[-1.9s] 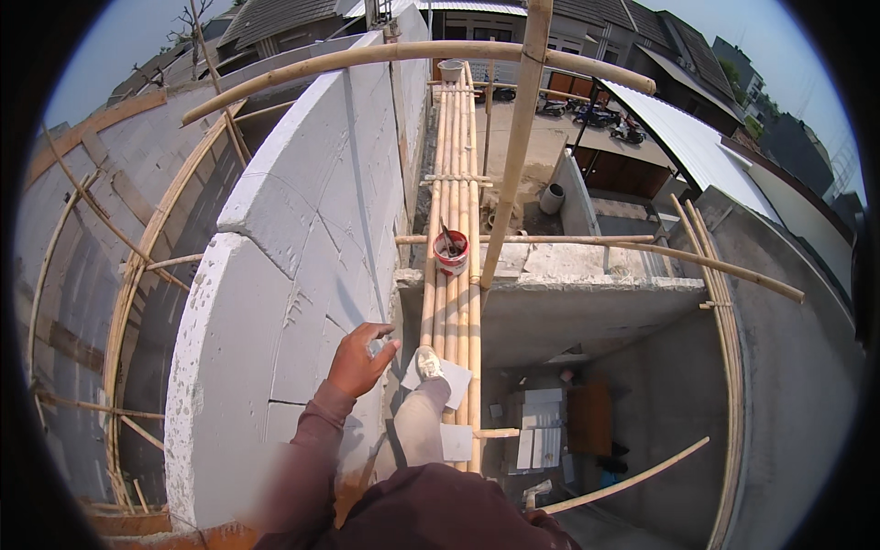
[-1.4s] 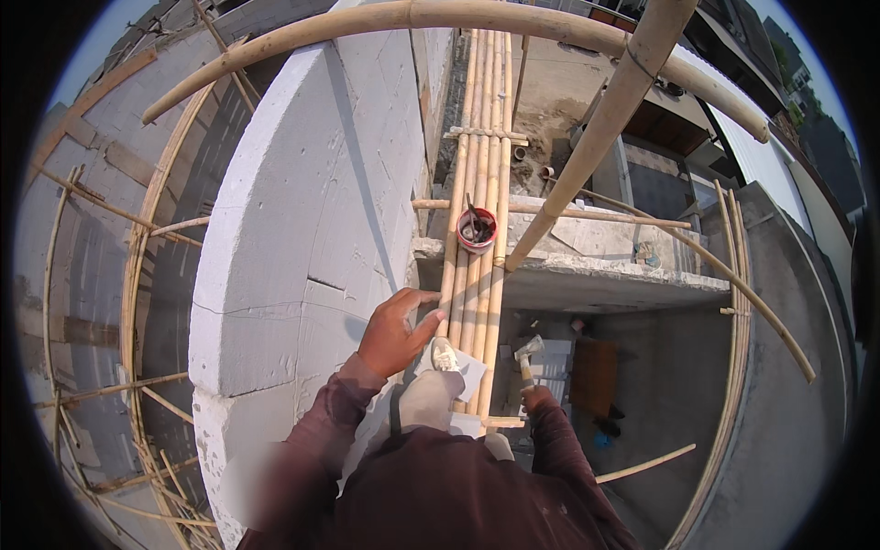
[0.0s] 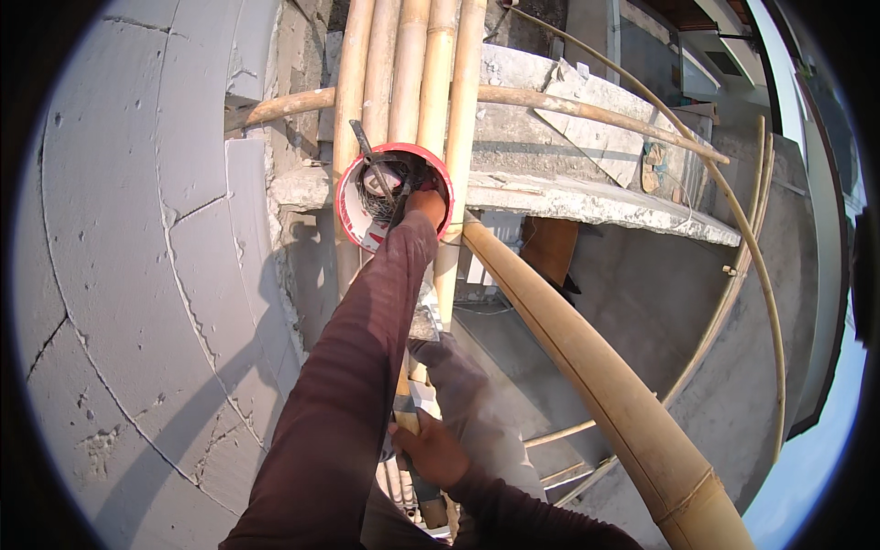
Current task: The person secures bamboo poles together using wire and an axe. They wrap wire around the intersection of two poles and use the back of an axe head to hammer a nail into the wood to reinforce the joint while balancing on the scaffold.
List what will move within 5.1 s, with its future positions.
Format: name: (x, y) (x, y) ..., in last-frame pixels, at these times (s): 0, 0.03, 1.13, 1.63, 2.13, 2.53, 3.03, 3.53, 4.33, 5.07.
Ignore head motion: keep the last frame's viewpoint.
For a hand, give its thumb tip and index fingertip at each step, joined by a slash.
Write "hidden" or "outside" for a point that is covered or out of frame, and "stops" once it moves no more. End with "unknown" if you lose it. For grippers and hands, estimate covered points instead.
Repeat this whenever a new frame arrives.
axe with taped wooden handle: (406, 385) (409, 384) (413, 398) (420, 398) (457, 507) (484, 532) hidden hidden hidden hidden
handful of nails: hidden hidden (425, 185) (349, 433) (405, 522) (405, 530) outside hidden hidden hidden
left hand: (430, 208)/(426, 209) (430, 209)/(426, 210) (436, 212)/(433, 212) (366, 437)/(372, 430) (422, 537)/(430, 524) (410, 540)/(418, 526) unknown
right hand: (391, 426)/(396, 432) (392, 426)/(398, 432) (398, 431)/(400, 430) (395, 436)/(403, 428) (435, 530)/(441, 515) outside/(457, 534) unknown

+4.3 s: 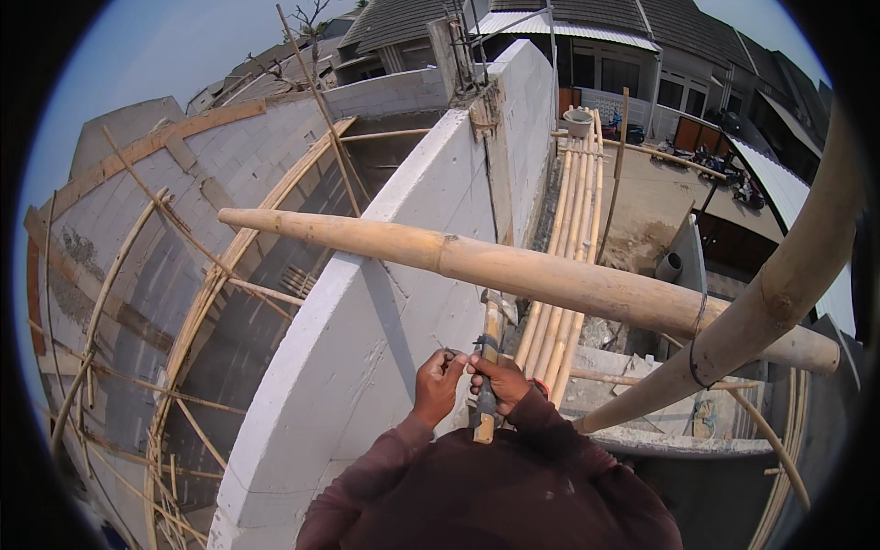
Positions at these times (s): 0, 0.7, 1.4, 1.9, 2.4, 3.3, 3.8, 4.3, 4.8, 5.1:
axe with taped wooden handle: (491, 338) (517, 344) (500, 387) (543, 275) (562, 287) (577, 299) (532, 277) (441, 231) (371, 199) (362, 199)
handful of nails: (447, 355) (408, 198) (403, 179) (422, 174) (351, 181) (337, 192) (344, 197) (336, 208) stops
long steel nail: hidden hidden hidden hidden (369, 190) (354, 200) (359, 200) (356, 213) stops
left hand: (463, 359)/(460, 362) (425, 194)/(417, 202) (416, 179)/(413, 195) (440, 174)/(430, 196) (367, 182)/(373, 195) (352, 189)/(357, 199) (359, 197)/(363, 208) (355, 222)/(361, 220) stops
right hand: (473, 357)/(469, 362) (499, 360)/(501, 363) (511, 422)/(515, 403) (581, 347)/(595, 327) (584, 349)/(600, 344) (580, 368)/(593, 367) (535, 346)/(556, 345) (456, 298)/(477, 285) (394, 244)/(417, 224) (388, 245)/(409, 224)

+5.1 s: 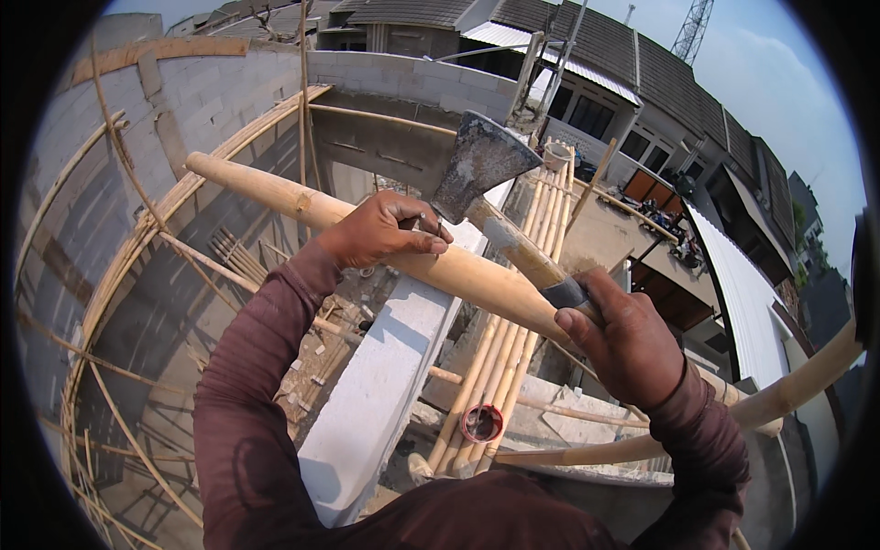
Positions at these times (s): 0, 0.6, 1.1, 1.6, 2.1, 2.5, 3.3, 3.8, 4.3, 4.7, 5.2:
axe with taped wooden handle: (512, 242) (506, 223) (556, 154) (606, 122) (553, 156) (588, 112) (552, 161) (571, 157) (535, 210) (529, 223) (523, 213)
handful of nails: (410, 223) (407, 225) (408, 224) (411, 225) (406, 226) (407, 224) (408, 226) (409, 225) (408, 209) (405, 189) hidden
left hand: (441, 250)/(443, 243) (440, 253)/(443, 245) (440, 255)/(443, 248) (444, 255)/(444, 249) (438, 250)/(433, 249) (441, 249)/(432, 248) (439, 253)/(436, 249) (438, 253)/(435, 250) (439, 227)/(440, 230) (411, 194)/(390, 217) (409, 195)/(387, 217)
right hand: (560, 321)/(576, 297) (565, 301)/(571, 266) (599, 271)/(600, 231) (617, 243)/(616, 215) (597, 253)/(596, 228) (607, 232)/(602, 214) (587, 263)/(589, 234) (598, 256)/(601, 244) (586, 275)/(597, 270) (578, 288)/(593, 293) (580, 248)/(599, 257)

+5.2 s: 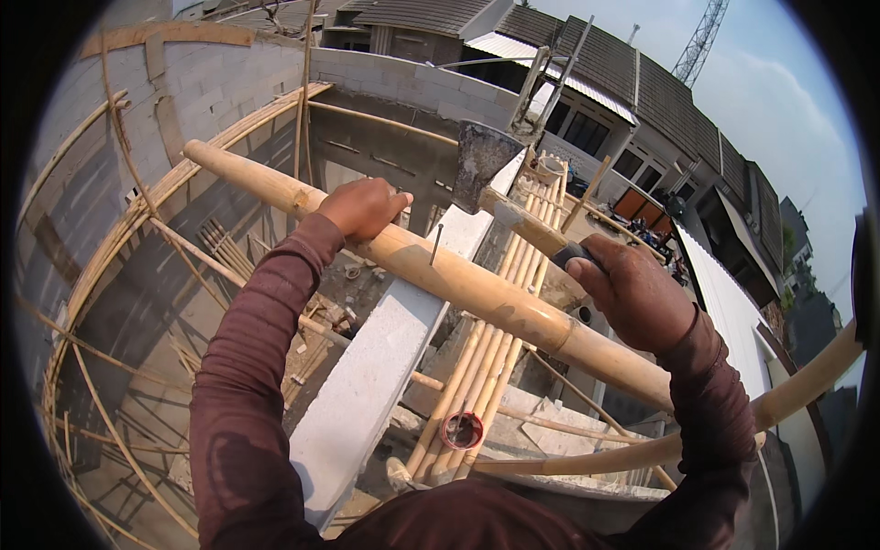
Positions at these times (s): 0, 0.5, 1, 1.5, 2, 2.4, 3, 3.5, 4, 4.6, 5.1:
axe with taped wooden handle: (520, 223) (532, 209) (554, 160) (615, 115) (628, 132) (496, 221) (558, 159) (608, 137) (610, 124) (793, 137) (764, 106)
right hand: (573, 259)/(591, 269) (579, 258)/(595, 275) (601, 233)/(606, 250) (648, 200)/(634, 231) (645, 226)/(627, 244) (544, 266)/(567, 274) (611, 234)/(623, 258) (635, 226)/(635, 237) (635, 228)/(632, 238) (756, 218)/(725, 196) (759, 219)/(713, 185)

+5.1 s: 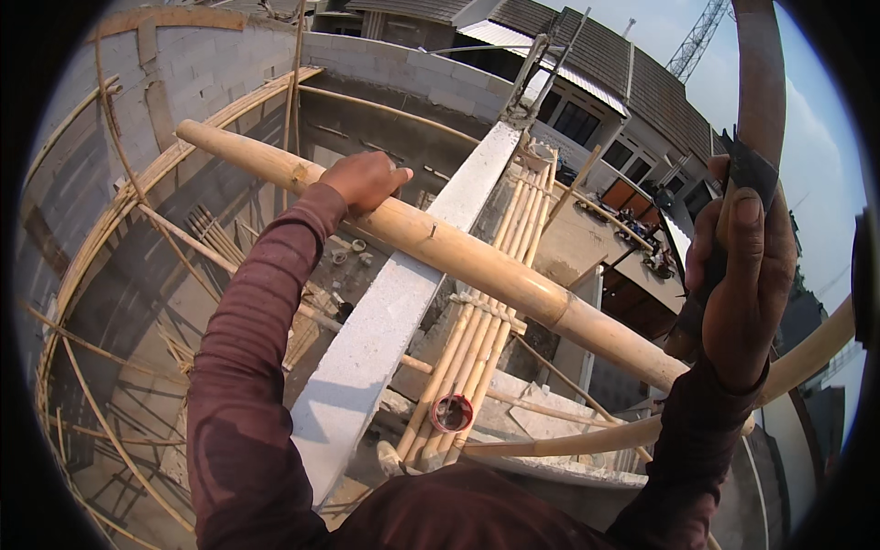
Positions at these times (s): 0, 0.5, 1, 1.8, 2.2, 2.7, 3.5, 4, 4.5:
axe with taped wooden handle: (759, 96) (762, 90) (661, 107) (479, 256) (486, 263) (488, 438) (470, 489) (488, 499) (496, 501)
handful of nails: hidden hidden hidden (401, 160) (407, 168) (431, 184) (555, 270) (605, 329) (416, 458)
left hand: (408, 175)/(382, 197) (407, 174)/(382, 195) (409, 175)/(385, 195) (413, 171)/(389, 190) (415, 172)/(395, 191) (470, 193)/(452, 195) (579, 279)/(546, 286) (627, 330)/(615, 310) (420, 453)/(421, 457)
right hand: (754, 193)/(710, 164) (719, 215)/(691, 199) (647, 235)/(640, 229) (518, 311)/(540, 299) (524, 320)/(544, 307) (503, 469)/(511, 462) (472, 506)/(475, 508) (478, 511)/(480, 512) (491, 512)/(495, 519)

